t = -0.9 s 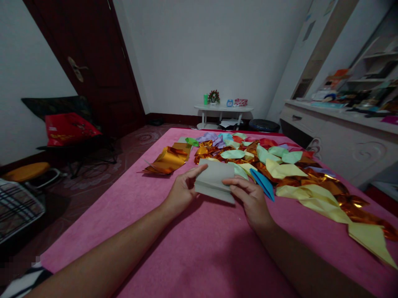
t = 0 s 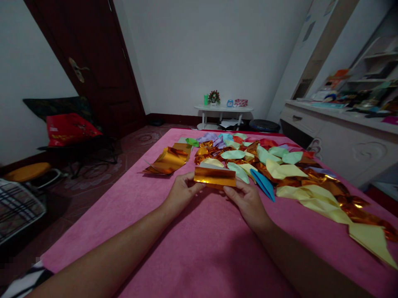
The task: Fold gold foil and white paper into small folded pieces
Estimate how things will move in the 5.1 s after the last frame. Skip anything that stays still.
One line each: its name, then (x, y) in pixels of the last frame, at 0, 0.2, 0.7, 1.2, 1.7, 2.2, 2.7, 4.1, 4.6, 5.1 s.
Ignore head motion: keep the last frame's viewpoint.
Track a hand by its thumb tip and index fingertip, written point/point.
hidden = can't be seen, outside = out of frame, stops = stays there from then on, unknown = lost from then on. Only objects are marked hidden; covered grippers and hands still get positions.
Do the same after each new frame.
left hand: (209, 182)/(211, 180) (210, 183)/(210, 180) (209, 180)/(213, 183) (208, 179)/(210, 187) (210, 179)/(210, 173) (204, 177)/(207, 171) (204, 188)/(212, 172) (212, 187)/(211, 180) (212, 184)/(213, 177) (213, 190)/(212, 176)
right hand: (223, 186)/(219, 187) (224, 185)/(218, 186) (225, 183)/(221, 183) (225, 184)/(222, 177) (232, 180)/(233, 167) (232, 181)/(228, 170) (228, 182)/(224, 177) (228, 182)/(225, 186) (226, 184)/(224, 186) (220, 192)/(222, 177)

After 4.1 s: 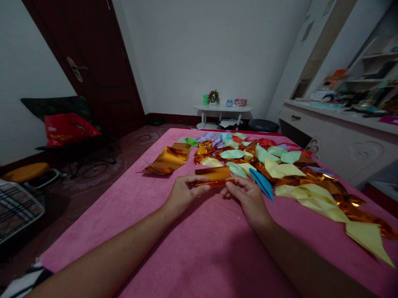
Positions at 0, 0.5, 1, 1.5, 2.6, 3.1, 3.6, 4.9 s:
gold foil sheet with white backing: (213, 176) (215, 178) (214, 183) (215, 184) (215, 183) (215, 181) (214, 177) (220, 198)
left hand: (211, 186)/(210, 179) (211, 183)/(212, 176) (212, 189)/(211, 175) (213, 188)/(211, 175) (211, 185)/(209, 175) (209, 183)/(205, 168) (206, 178)/(198, 163) (213, 186)/(210, 178)
right hand: (227, 182)/(224, 185) (225, 183)/(223, 186) (219, 191)/(221, 176) (222, 186)/(226, 176) (226, 184)/(224, 177) (225, 183)/(224, 176) (229, 180)/(233, 165) (222, 187)/(222, 173)

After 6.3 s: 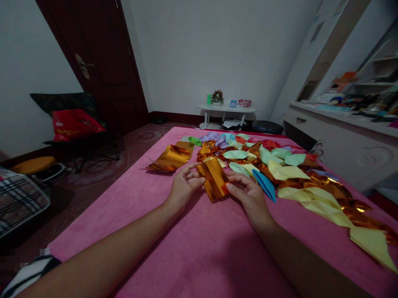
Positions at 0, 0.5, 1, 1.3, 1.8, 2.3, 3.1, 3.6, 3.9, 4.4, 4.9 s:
gold foil sheet with white backing: (214, 179) (208, 176) (222, 170) (221, 178) (221, 184) (221, 186) (216, 179) (216, 185) (216, 187) stops
left hand: (208, 179)/(202, 164) (211, 180)/(206, 169) (208, 178)/(201, 161) (206, 184)/(208, 157) (211, 185)/(214, 161) (213, 188)/(217, 184) (217, 191)/(218, 183) (210, 180)/(210, 184) (211, 181)/(208, 181) (211, 182)/(201, 159) (209, 178)/(206, 184)
right hand: (227, 184)/(228, 182) (228, 185)/(227, 184) (236, 178)/(235, 177) (233, 181)/(231, 180) (234, 182)/(232, 182) (232, 181)/(229, 183) (226, 186)/(223, 184) (231, 180)/(230, 181) (227, 184)/(230, 182) (226, 187)/(225, 180) (228, 185)/(228, 188)

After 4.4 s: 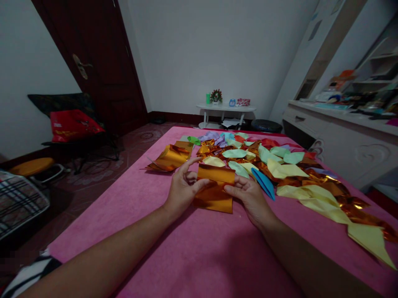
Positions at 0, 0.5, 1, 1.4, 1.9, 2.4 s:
gold foil sheet with white backing: (215, 188) (216, 188) (223, 183) (222, 176) (219, 183) (217, 199)
left hand: (211, 181)/(200, 159) (208, 177)/(205, 183) (204, 172)/(196, 182) (227, 198)/(226, 184) (214, 180)/(215, 180) (213, 192)/(207, 196)
right hand: (225, 186)/(224, 179) (227, 184)/(228, 187) (233, 180)/(239, 188) (221, 194)/(221, 192) (234, 177)/(237, 169) (226, 190)/(231, 185)

